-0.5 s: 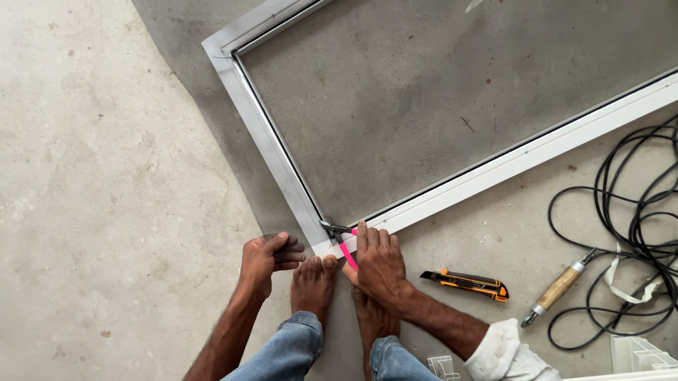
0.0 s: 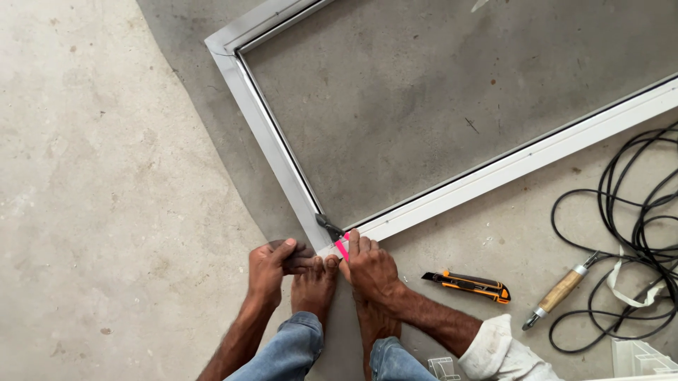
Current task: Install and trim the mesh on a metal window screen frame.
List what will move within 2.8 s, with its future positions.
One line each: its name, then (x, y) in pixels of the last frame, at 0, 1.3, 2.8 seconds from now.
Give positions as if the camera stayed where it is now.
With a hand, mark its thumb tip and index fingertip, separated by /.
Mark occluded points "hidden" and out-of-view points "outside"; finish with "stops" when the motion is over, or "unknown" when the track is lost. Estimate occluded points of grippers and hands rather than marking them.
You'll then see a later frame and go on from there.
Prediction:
pink-handled cutting pliers: (338, 237) (328, 126) (265, 109)
left hand: (291, 240)/(301, 248) (230, 126)/(182, 138) (185, 125)/(192, 132)
right hand: (344, 264)/(358, 230) (355, 124)/(318, 126) (281, 103)/(253, 118)

